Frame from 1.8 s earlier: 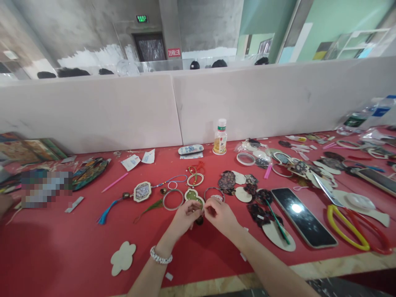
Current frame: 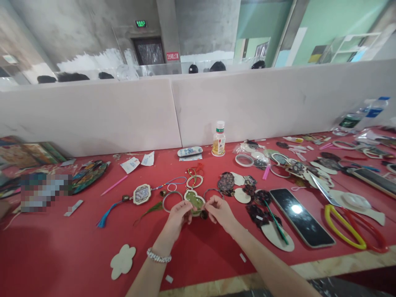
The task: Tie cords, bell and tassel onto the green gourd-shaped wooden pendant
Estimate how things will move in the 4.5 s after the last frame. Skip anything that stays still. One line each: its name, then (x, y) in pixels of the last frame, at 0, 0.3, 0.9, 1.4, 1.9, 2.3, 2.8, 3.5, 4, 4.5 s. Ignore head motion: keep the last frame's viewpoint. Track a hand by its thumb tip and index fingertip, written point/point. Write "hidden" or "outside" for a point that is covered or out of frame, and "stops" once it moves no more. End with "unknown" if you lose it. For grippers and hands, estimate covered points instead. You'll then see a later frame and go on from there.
left hand: (192, 204)/(192, 209) (193, 203)/(192, 210) (192, 202)/(190, 206) (190, 201)/(188, 205) (193, 203)/(193, 207) (197, 207)/(198, 210) (196, 207)/(197, 210) (196, 210)/(200, 203) (198, 209)/(200, 213) (200, 215)/(202, 215)
right hand: (205, 204)/(211, 206) (205, 204)/(210, 206) (205, 204)/(209, 207) (206, 207)/(207, 209) (204, 208)/(205, 210) (203, 209)/(203, 209) (201, 210)/(202, 202) (201, 210)/(201, 212) stops

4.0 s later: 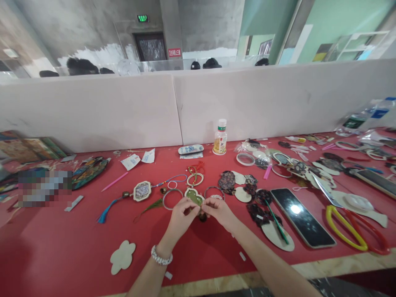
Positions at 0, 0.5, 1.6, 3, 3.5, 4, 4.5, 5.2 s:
small bronze bell: (202, 217) (203, 216) (201, 217) (202, 216) (202, 216) (202, 215) (203, 214) (205, 209)
right hand: (202, 206)/(202, 208) (203, 206)/(204, 210) (204, 210)/(203, 213) (205, 208)/(203, 209) (205, 207)/(202, 210) (205, 207)/(202, 209) (208, 207)/(205, 209) (210, 203)/(208, 205)

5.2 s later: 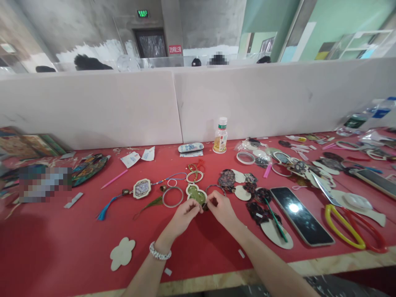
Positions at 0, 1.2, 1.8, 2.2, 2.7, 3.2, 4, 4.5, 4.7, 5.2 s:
small bronze bell: (205, 207) (202, 218) (202, 217) (203, 217) (199, 215) (203, 216) stops
left hand: (200, 207)/(201, 211) (201, 207)/(200, 213) (202, 211)/(203, 204) (204, 211)/(203, 206) (200, 205)/(203, 203) (204, 211)/(206, 206) (200, 207)/(200, 210) (201, 208)/(202, 201) (201, 207)/(202, 199) (201, 207)/(203, 208)
right hand: (210, 201)/(208, 203) (201, 213)/(200, 216) (203, 205)/(200, 212) (203, 205)/(200, 214) (203, 203)/(201, 211) (204, 202)/(202, 207) (203, 206)/(200, 208) stops

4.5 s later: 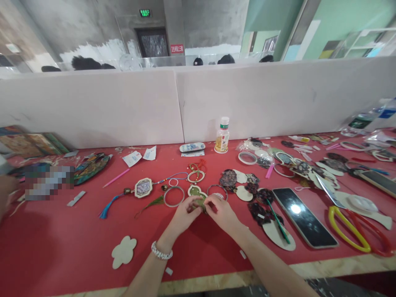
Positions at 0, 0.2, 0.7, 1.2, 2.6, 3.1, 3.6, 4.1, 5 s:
left hand: (202, 208)/(203, 201) (202, 207)/(203, 198) (202, 207)/(204, 208) (204, 208)/(204, 210) (203, 213)/(203, 217) (201, 208)/(202, 207) (201, 206)/(202, 207) (203, 209)/(200, 199) (204, 211)/(202, 195)
right hand: (208, 206)/(204, 207) (207, 206)/(204, 208) (207, 207)/(204, 209) (205, 208)/(203, 211) (211, 200)/(211, 202) (205, 205)/(206, 200) (203, 206)/(205, 202) (203, 207)/(202, 208) (205, 207)/(200, 207)

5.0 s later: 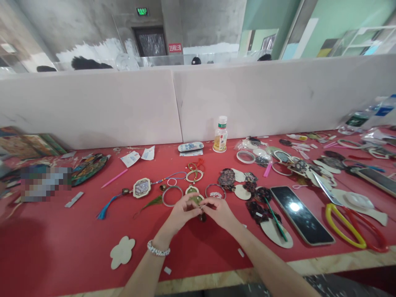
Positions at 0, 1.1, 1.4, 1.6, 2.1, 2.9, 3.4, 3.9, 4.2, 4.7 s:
left hand: (201, 210)/(200, 194) (201, 208)/(200, 197) (202, 210)/(202, 197) (202, 207)/(200, 197) (200, 206)/(198, 202) (199, 205)/(198, 197) (199, 205)/(199, 200) (199, 205)/(198, 197) stops
right hand: (203, 206)/(198, 206) (203, 205)/(199, 205) (203, 204)/(200, 204) (202, 205)/(199, 206) (201, 204)/(199, 206) (199, 207)/(197, 203) (200, 206)/(200, 206) (200, 206)/(199, 198) (200, 204)/(199, 204) (202, 203)/(202, 206)

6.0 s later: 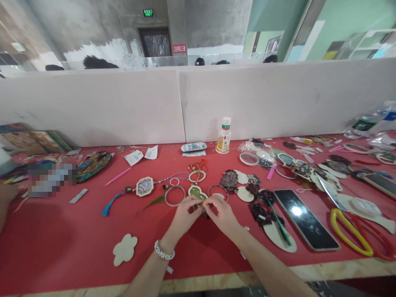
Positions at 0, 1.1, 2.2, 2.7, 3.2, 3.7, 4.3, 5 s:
left hand: (204, 207)/(206, 203) (192, 201)/(190, 203) (192, 202)/(191, 203) (197, 203)/(196, 205) (201, 206)/(201, 197) (204, 209)/(203, 195) (203, 211)/(196, 192) (203, 214)/(204, 208)
right hand: (207, 205)/(204, 207) (209, 200)/(208, 201) (206, 209)/(204, 212) (206, 203)/(205, 194) (205, 204)/(204, 198) (205, 205)/(203, 200) (205, 210)/(200, 208) (204, 213)/(200, 211)

